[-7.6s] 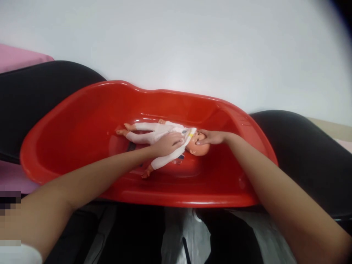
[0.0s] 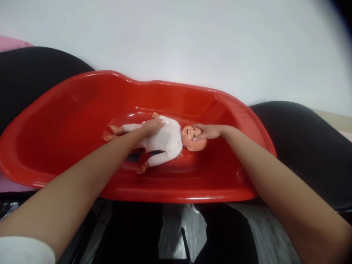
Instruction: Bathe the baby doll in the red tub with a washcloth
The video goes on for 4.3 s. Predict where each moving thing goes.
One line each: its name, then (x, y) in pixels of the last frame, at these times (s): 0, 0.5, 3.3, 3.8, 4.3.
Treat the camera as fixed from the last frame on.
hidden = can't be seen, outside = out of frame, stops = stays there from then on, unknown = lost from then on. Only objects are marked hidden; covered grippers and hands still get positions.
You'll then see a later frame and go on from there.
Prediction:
white washcloth with yellow print: hidden (133, 119) hidden hidden (141, 144)

